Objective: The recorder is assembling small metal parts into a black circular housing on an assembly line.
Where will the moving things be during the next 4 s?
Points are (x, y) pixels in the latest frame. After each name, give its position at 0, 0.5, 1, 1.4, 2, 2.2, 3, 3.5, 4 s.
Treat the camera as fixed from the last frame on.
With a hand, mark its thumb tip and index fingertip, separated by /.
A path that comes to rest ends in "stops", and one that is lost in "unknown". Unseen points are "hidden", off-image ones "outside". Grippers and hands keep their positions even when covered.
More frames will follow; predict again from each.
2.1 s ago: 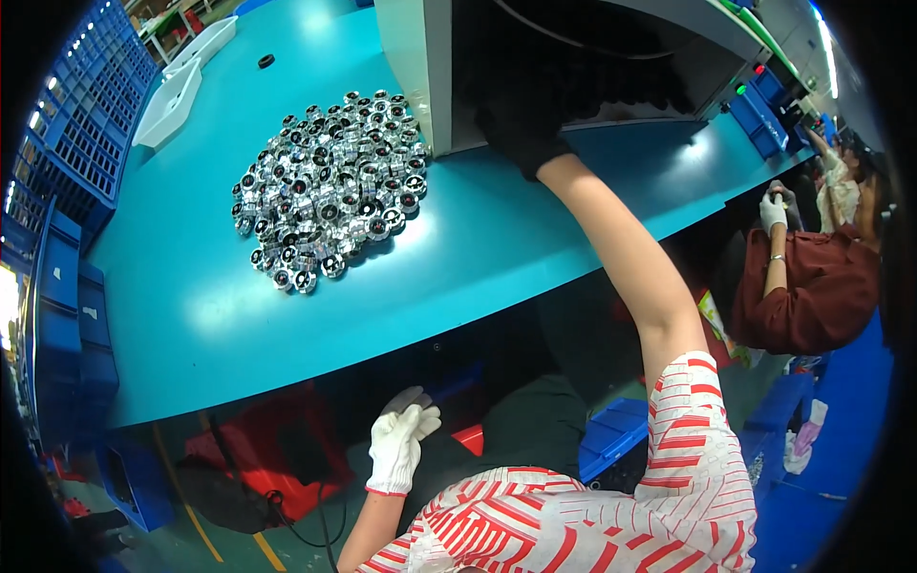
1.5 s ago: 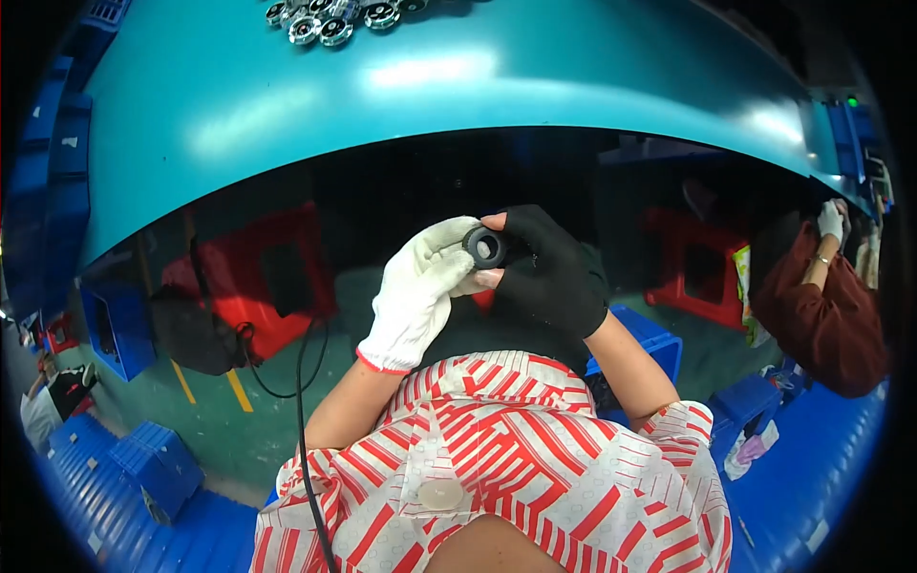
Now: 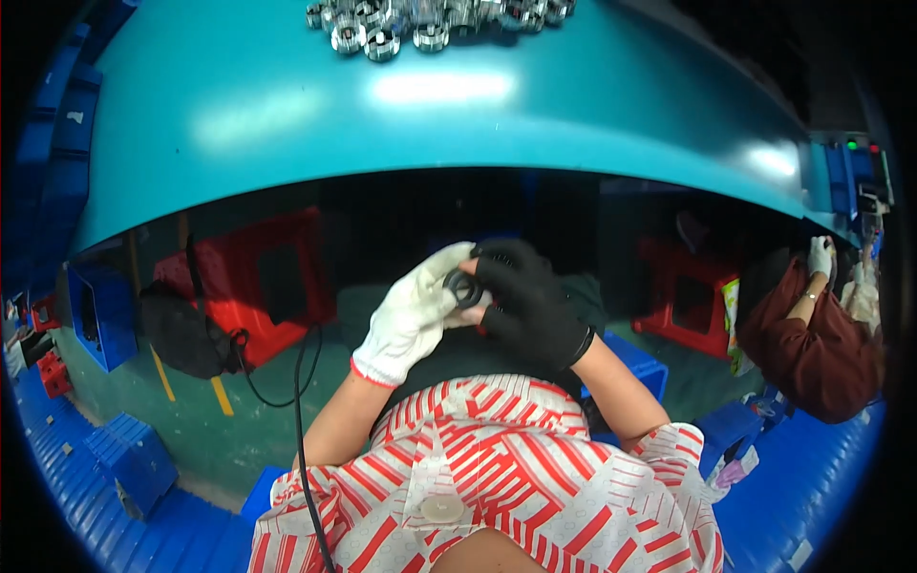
black rubber ring: (463, 288) (458, 271) (452, 260) (475, 264) (473, 285) (471, 290) (478, 275) stops
chrome wheel hub: hidden hidden (510, 187) (484, 267) (477, 292) (476, 290) (473, 283) stops
left hand: (453, 295)/(470, 250) (446, 278)/(468, 239) (441, 267)/(464, 228) (474, 274)/(483, 236) (490, 300)/(471, 248) (483, 299)/(471, 258) (478, 278)/(472, 255) stops
right hand: (481, 310)/(474, 265) (509, 27)/outside (515, 207)/(511, 154) (488, 289)/(491, 260) (493, 295)/(486, 265) (490, 297)/(485, 271) (489, 288)/(483, 250) (481, 297)/(475, 262) (482, 291)/(482, 258)

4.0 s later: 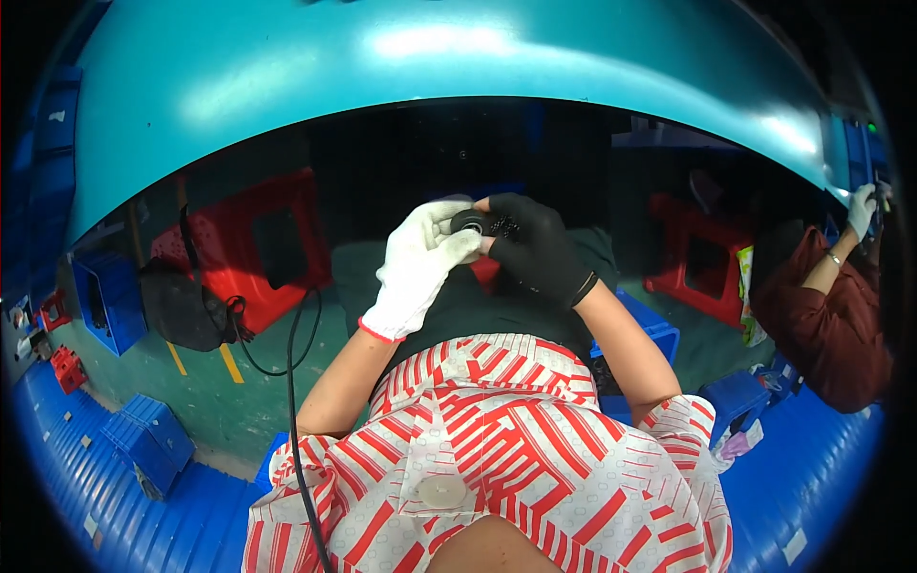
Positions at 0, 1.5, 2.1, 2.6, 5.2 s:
left hand: (475, 231)/(469, 207) (464, 223)/(470, 209) (457, 224)/(468, 209) (467, 233)/(475, 209) (499, 226)/(512, 183)
right hand: (482, 244)/(482, 208) (483, 247)/(475, 208) (486, 244)/(477, 208) (488, 245)/(484, 209) (574, 205)/(586, 181)

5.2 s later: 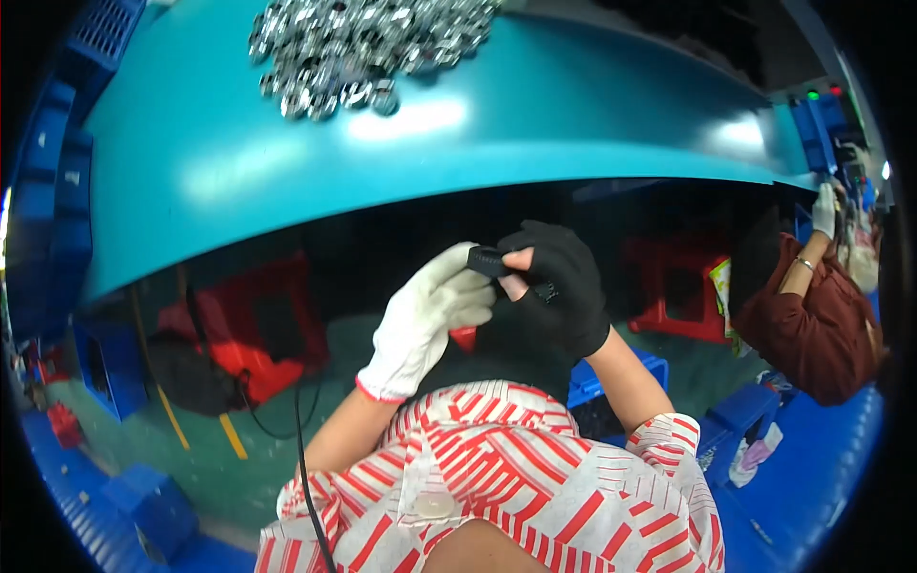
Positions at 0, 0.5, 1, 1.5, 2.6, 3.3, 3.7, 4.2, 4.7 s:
black rubber ring: (487, 262) (449, 292) (447, 302) (442, 303) (423, 293) (438, 293) (441, 295) stops
chrome wheel hub: hidden hidden hidden hidden (474, 115) (479, 204) (450, 295) (444, 303) hidden
left hand: (456, 290)/(467, 254) (445, 316)/(438, 265) (432, 307)/(431, 277) (419, 303)/(433, 281) (413, 297)/(421, 269) (426, 299)/(430, 270) (436, 307)/(434, 274) (447, 313)/(431, 280) (453, 314)/(439, 285)
right hand: (513, 264)/(514, 242) (466, 312)/(462, 283) (460, 299)/(456, 286) (456, 286)/(450, 293) (476, 124)/(483, 99) (492, 223)/(492, 189) (463, 311)/(457, 284) (455, 319)/(450, 283) (464, 307)/(452, 287)

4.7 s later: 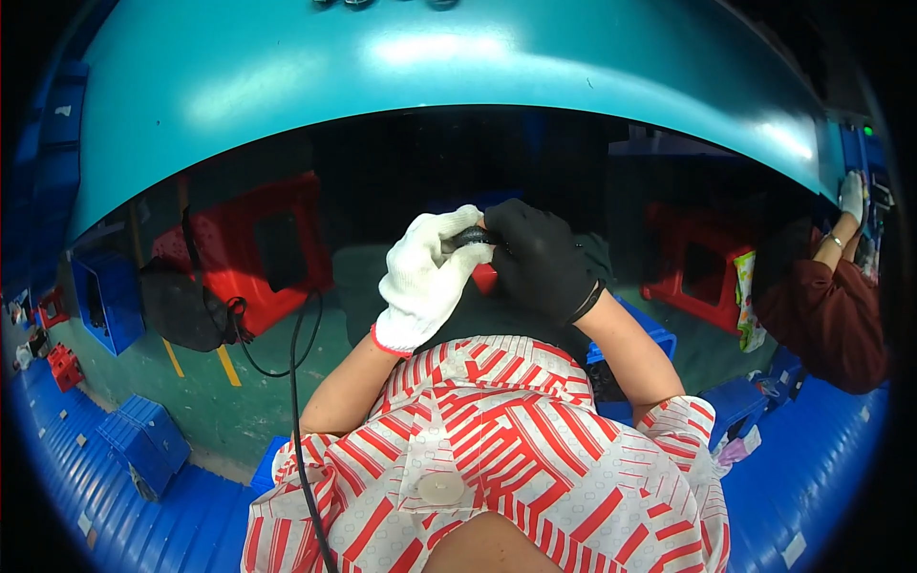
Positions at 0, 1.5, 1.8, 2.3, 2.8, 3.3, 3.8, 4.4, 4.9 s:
right hand: (497, 247)/(487, 223) (474, 263)/(479, 217) (477, 269)/(476, 222) (471, 274)/(475, 236) (478, 265)/(484, 224) (482, 273)/(480, 230) (478, 262)/(475, 226) (489, 249)/(482, 223) (486, 247)/(480, 241)

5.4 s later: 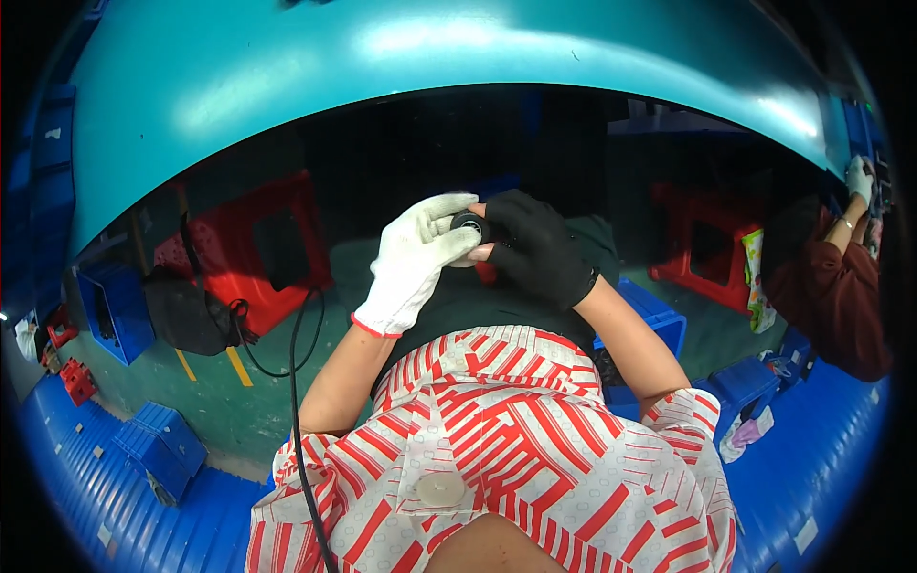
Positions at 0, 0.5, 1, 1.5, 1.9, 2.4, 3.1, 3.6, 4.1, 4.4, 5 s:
black rubber ring: (468, 228) (494, 205) (484, 230) (477, 233) (472, 235) hidden hidden hidden hidden hidden hidden
black rubber ring: hidden hidden hidden hidden hidden hidden hidden (536, 163) (460, 209) (457, 206) (451, 209)
left hand: (471, 229)/(471, 200) (440, 207)/(440, 184) (492, 259)/(473, 201) (500, 265)/(477, 195) (492, 264)/(476, 202) (422, 218)/(412, 192) (460, 215)/(460, 183) (456, 188)/(480, 166) (427, 212)/(445, 188) (438, 220)/(428, 179) (439, 214)/(436, 176)
right hand: (483, 251)/(476, 209) (505, 212)/(490, 197) (516, 204)/(470, 232) (509, 204)/(459, 230) (504, 209)/(460, 229) (532, 213)/(529, 178) unknown

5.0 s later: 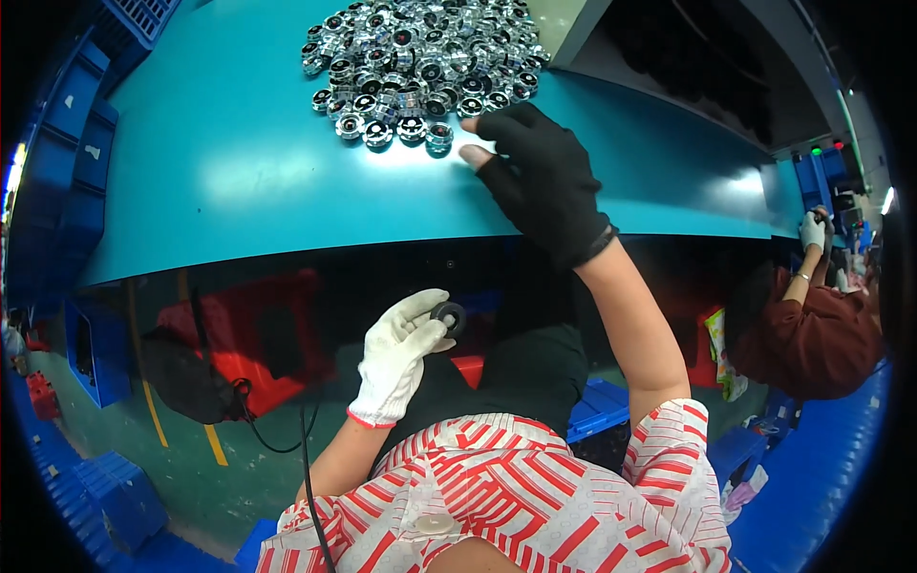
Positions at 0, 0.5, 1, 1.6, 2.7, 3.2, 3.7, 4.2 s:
black rubber ring: (449, 319) (440, 307) (451, 314) (461, 325) hidden (451, 304) (466, 299) (454, 305)
chrome wheel hub: (438, 138) (489, 166) (506, 165) (469, 326) hidden hidden (471, 303) hidden
left hand: (440, 323)/(437, 292) (423, 308)/(433, 284) (440, 320)/(437, 287) (446, 328)/(450, 304) (457, 321)/(454, 301) (456, 318)/(451, 303) (471, 309)/(467, 294) (469, 312)/(458, 301)
right hand: (470, 156)/(473, 128) (495, 167)/(498, 148) (513, 175)/(519, 151) (480, 341)/(475, 316) (459, 325)/(459, 313) (458, 319)/(449, 303) (486, 321)/(475, 283) (470, 327)/(466, 297)

